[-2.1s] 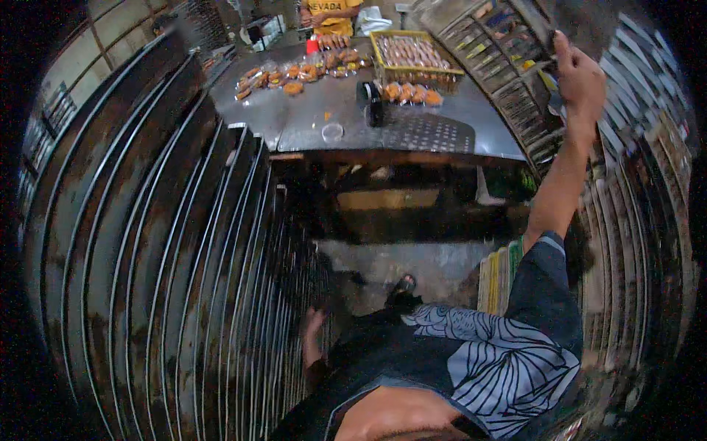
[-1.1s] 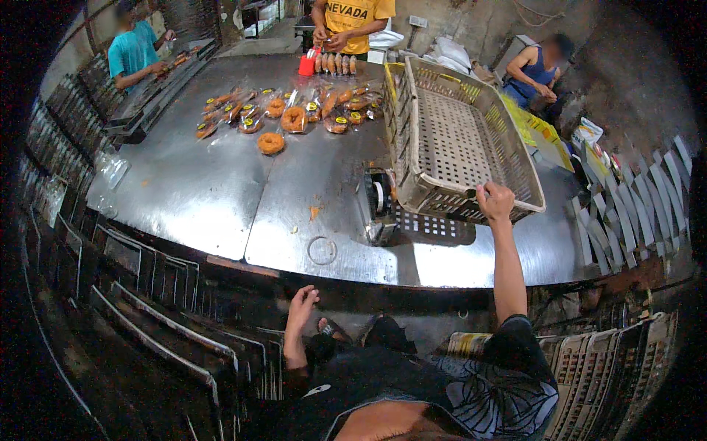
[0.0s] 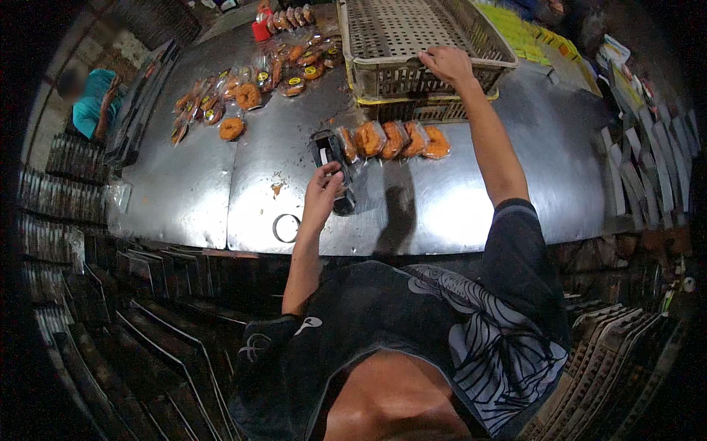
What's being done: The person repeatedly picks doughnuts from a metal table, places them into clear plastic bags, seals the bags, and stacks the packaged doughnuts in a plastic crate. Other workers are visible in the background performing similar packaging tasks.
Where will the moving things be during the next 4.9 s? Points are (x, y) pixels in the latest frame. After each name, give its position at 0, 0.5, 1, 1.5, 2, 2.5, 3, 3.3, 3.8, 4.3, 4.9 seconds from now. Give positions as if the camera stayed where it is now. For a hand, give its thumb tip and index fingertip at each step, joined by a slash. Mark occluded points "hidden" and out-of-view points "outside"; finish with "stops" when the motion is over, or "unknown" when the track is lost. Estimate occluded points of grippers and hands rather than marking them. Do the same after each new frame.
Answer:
row of bagged doughnuts: (394, 140) (394, 140) (387, 136) (399, 0) (385, 54) (384, 64) (394, 58) stops
bagged chocolate doughnut: (232, 129) (232, 129) (232, 129) (232, 129) (232, 129) (232, 129) (232, 129) (232, 129) (263, 137) (283, 179) (303, 195)
left hand: (340, 175)/(337, 165) (372, 135)/(347, 133) (378, 129)/(349, 131) outside/(374, 3) (379, 10)/(368, 12) (392, 36)/(379, 49) (381, 38)/(374, 31) (235, 137)/(232, 143) (250, 128)/(254, 141) (286, 180)/(276, 151) (314, 194)/(311, 183)
right hand: (421, 58)/(432, 53) (416, 131)/(431, 134) (393, 139)/(411, 117) (427, 9)/outside (409, 58)/(413, 48) (400, 60)/(410, 48) (415, 54)/(428, 40) (456, 159)/(458, 150) (322, 168)/(319, 124) (302, 167)/(303, 153) (333, 165)/(321, 175)

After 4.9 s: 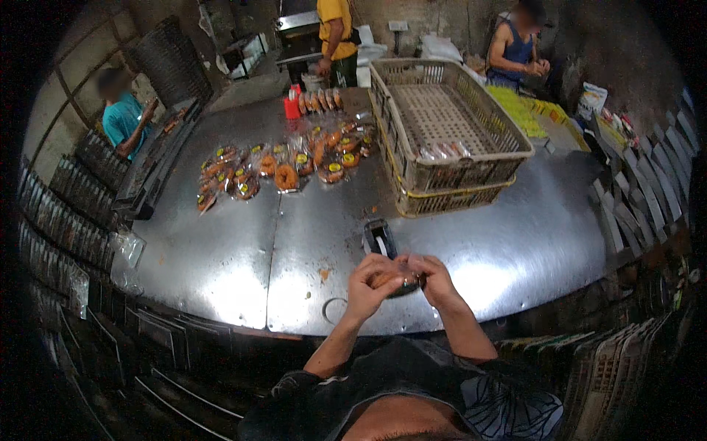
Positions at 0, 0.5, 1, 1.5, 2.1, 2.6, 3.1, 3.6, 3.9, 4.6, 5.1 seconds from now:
bagged chocolate doughnut: (393, 281) (392, 280) (397, 290) (387, 315) (359, 289) (370, 279) (350, 252) (410, 236) (401, 237) stops
bagged chocolate doughnut: (286, 178) (286, 178) (286, 178) (286, 178) (286, 178) (286, 178) (286, 178) (286, 178) (283, 181) (375, 266) (379, 285)
left hand: (400, 280)/(395, 270) (375, 256)/(388, 258) (389, 266)/(384, 253) (387, 295)/(389, 297) (337, 274)/(342, 276) (355, 278)/(353, 270) (321, 247)/(328, 249) (322, 183)/(299, 176) (297, 175)/(281, 170) (374, 265)/(365, 248) (368, 267)/(370, 262)
right hand: (414, 254)/(400, 262) (404, 261)/(397, 259) (398, 261)/(393, 256) (393, 320)/(397, 308) (398, 280)/(404, 288) (372, 271)/(369, 265) (353, 259)/(359, 240) (407, 240)/(415, 223) (396, 240)/(407, 229) (391, 247)/(385, 247) (383, 266)/(380, 260)

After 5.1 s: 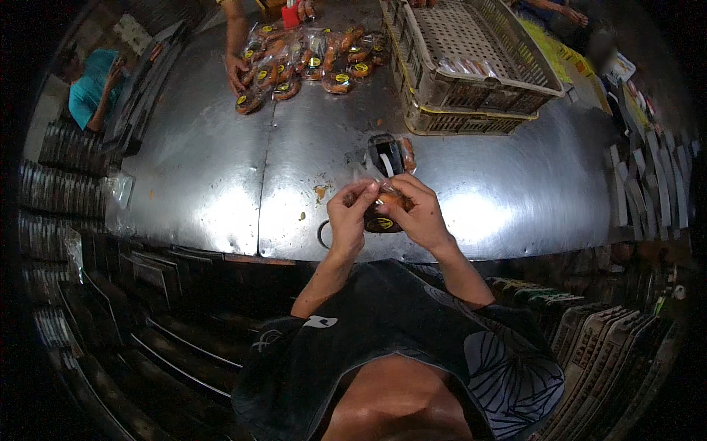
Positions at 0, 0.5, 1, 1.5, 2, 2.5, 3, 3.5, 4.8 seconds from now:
bagged chocolate doughnut: (383, 213) (384, 218) (382, 229) (386, 241) (359, 216) (385, 214) (363, 184) (436, 140) (421, 153)
bagged chocolate doughnut: (338, 83) (338, 83) (338, 83) (338, 83) (338, 83) (338, 83) (338, 83) (338, 83) (403, 202)
left hand: (371, 189)/(374, 184) (378, 186)/(381, 188) (378, 214)/(373, 209) (384, 223)/(387, 224) (330, 199)/(338, 203) (369, 217)/(365, 203) (329, 172)/(341, 174) (335, 86)/(327, 93) (408, 199)/(406, 190)
right hand: (390, 191)/(386, 183) (392, 188)/(389, 171) (391, 210)/(389, 208) (385, 244)/(396, 229) (400, 213)/(406, 219) (386, 208)/(383, 198) (366, 189)/(376, 164) (419, 143)/(434, 136) (423, 185)/(411, 184)

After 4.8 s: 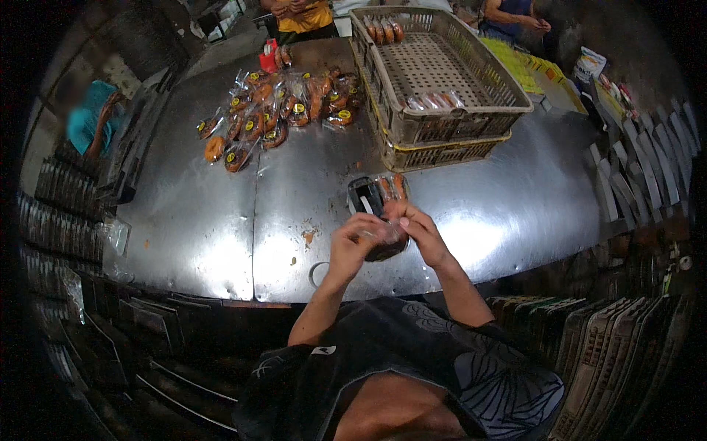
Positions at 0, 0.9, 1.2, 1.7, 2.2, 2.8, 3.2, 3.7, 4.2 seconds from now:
bagged chocolate doughnut: (383, 241) (382, 253) (371, 276) (361, 255) (338, 246) (367, 245) (352, 196) (414, 194) (415, 192)
bagged chocolate doughnut: (317, 99) (317, 99) (317, 99) (317, 99) (317, 99) (317, 99) (317, 99) (319, 95) (363, 181)
left hand: (387, 238)/(384, 230) (374, 238)/(368, 227) (375, 251)/(368, 252) (343, 238)/(346, 239) (312, 234)/(319, 237) (348, 237)/(347, 233) (339, 196)/(332, 193) (330, 99)/(309, 91) (344, 200)/(337, 181)
right hand: (398, 224)/(388, 223) (385, 240)/(381, 228) (376, 264)/(382, 251) (375, 236)/(391, 220) (396, 264)/(400, 267) (354, 218)/(353, 210) (366, 208)/(371, 192) (405, 192)/(423, 187) (374, 175)/(372, 162)

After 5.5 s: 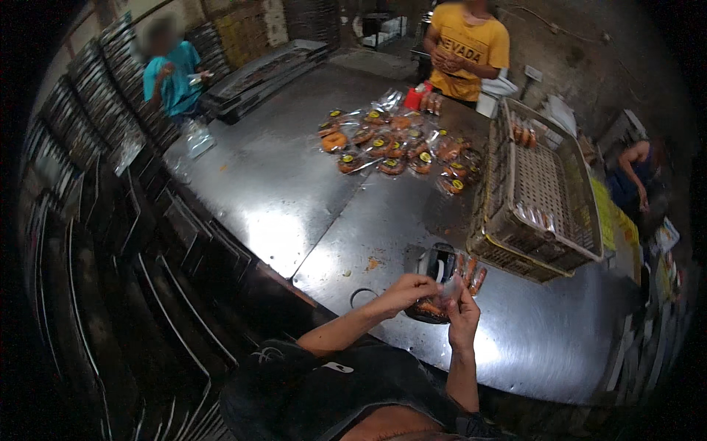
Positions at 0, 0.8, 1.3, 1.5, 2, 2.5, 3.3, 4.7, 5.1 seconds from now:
bagged chocolate doughnut: (433, 305) (405, 329) (410, 311) (397, 303) (395, 289) (433, 293) (506, 286) (488, 287) (488, 287)
left hand: (438, 288)/(439, 294) (419, 314)/(415, 313) (414, 287)/(410, 290) (395, 276)/(392, 281) (384, 265)/(383, 273) (422, 277)/(425, 275) (448, 182)/(447, 181) (445, 301)/(442, 294) (439, 294)/(435, 289)
right hand: (456, 293)/(447, 292) (413, 321)/(419, 315) (435, 295)/(444, 298) (431, 296)/(440, 300) (429, 330)/(428, 337) (433, 274)/(433, 266) (493, 285)/(513, 287) (459, 291)/(446, 287) (441, 307)/(448, 292)

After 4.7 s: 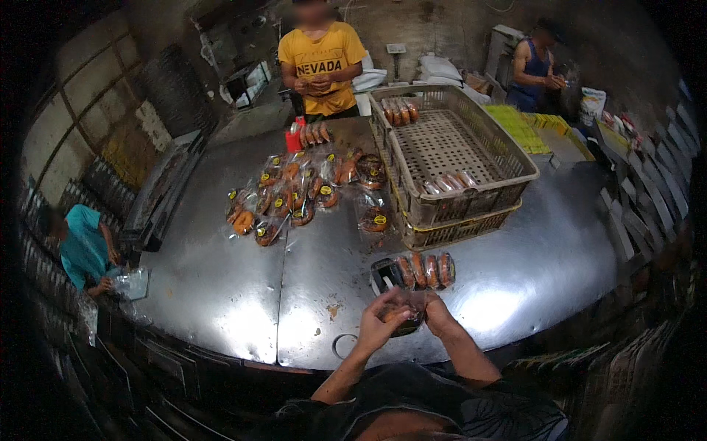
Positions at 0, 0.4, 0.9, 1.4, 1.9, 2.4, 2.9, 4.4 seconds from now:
bagged chocolate doughnut: (404, 315) (404, 321) (409, 321) (397, 331) (403, 345) (371, 325) (377, 309) (456, 262)
left hand: (405, 312)/(399, 307) (395, 310)/(390, 308) (401, 304)/(404, 305) (393, 322)/(391, 313) (394, 328)/(396, 328) (343, 310)/(351, 313) (357, 304)/(360, 303) (431, 256)/(402, 257)
right hand: (414, 294)/(401, 298) (401, 322)/(401, 305) (418, 297)/(417, 298) (405, 319)/(405, 317) (399, 348)/(407, 340) (394, 302)/(400, 311) (403, 323)/(401, 322) (441, 271)/(459, 252)

